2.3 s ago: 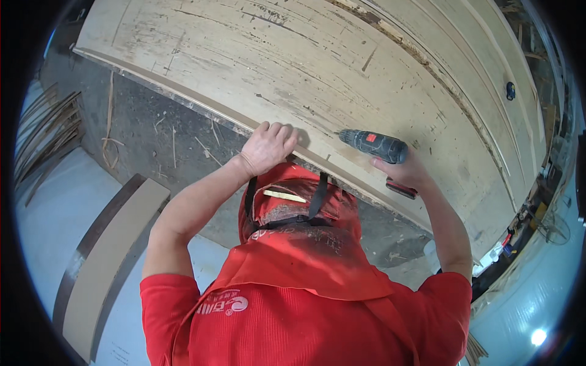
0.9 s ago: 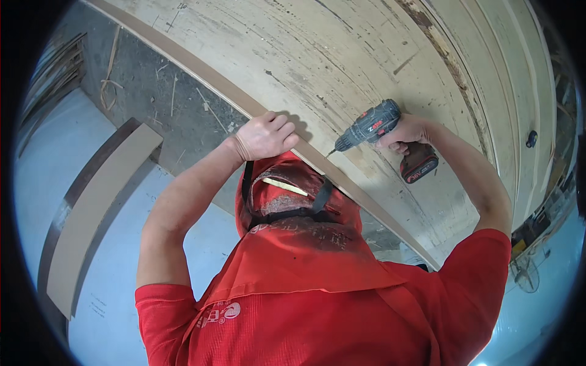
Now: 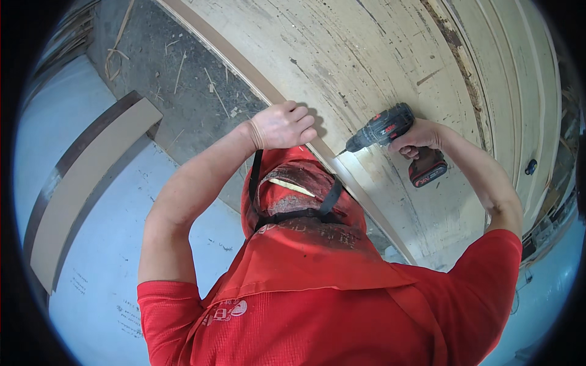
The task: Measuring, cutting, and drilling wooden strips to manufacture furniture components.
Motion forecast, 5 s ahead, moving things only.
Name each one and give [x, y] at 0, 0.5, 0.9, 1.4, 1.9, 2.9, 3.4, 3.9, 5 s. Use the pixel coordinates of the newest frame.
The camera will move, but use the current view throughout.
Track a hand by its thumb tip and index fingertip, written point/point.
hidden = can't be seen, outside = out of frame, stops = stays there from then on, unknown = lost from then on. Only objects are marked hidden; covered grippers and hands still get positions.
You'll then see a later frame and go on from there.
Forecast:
gray and red cordless drill: [388, 128] [387, 128] [387, 128] [386, 128] [384, 130] [390, 127] [366, 40] outside outside
right hand: [392, 152]/[402, 146] [390, 152]/[400, 145] [390, 151]/[400, 144] [389, 150]/[399, 144] [388, 152]/[398, 146] [393, 147]/[401, 145] [358, 62]/[370, 66] outside outside

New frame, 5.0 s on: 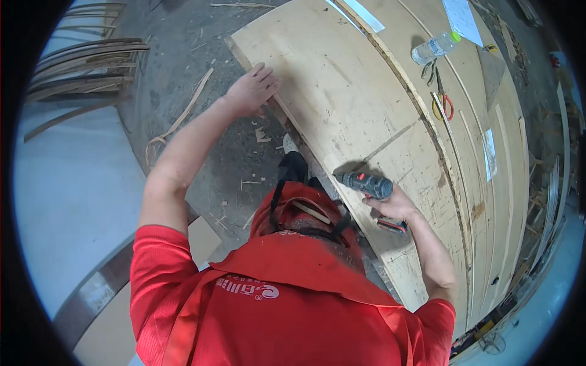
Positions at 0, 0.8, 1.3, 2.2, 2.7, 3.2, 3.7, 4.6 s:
gray and red cordless drill: [369, 186] [345, 91] [343, 91] [344, 90] [342, 87] [338, 83] stops
left hand: [259, 114]/[280, 80] [270, 102]/[272, 98] stops
right hand: [366, 202]/[365, 192] [343, 108]/[347, 109] [342, 104]/[347, 105] [344, 104]/[349, 105] [342, 101]/[346, 101] [340, 98]/[343, 97] [341, 101]/[344, 100] [340, 103]/[341, 102]

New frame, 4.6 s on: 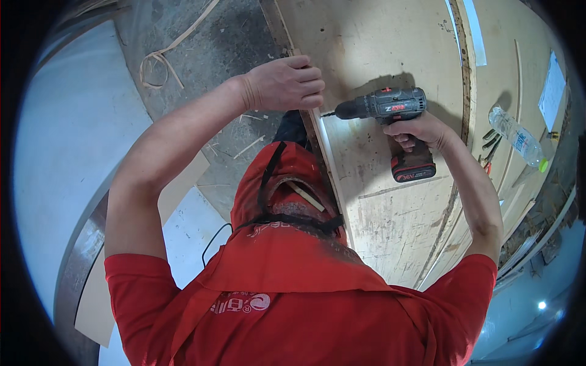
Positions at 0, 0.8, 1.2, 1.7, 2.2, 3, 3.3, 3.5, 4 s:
gray and red cordless drill: [395, 106] [392, 107] [392, 107] [395, 111] [418, 111] [420, 98] [450, 158] [393, 217] [313, 244]
left hand: [306, 100]/[311, 96] [305, 98]/[310, 96] [306, 100]/[310, 97] [307, 92]/[310, 90] [307, 114]/[334, 92] [248, 177]/[248, 172] [239, 168]/[238, 165] [225, 155]/[224, 154] [207, 119]/[203, 124]
right hand: [388, 132]/[390, 128] [384, 132]/[387, 128] [384, 132]/[388, 131] [387, 130]/[391, 128] [412, 124]/[413, 130] [412, 116]/[421, 113] [421, 169]/[422, 171] [363, 222]/[370, 220] [292, 244]/[294, 244]

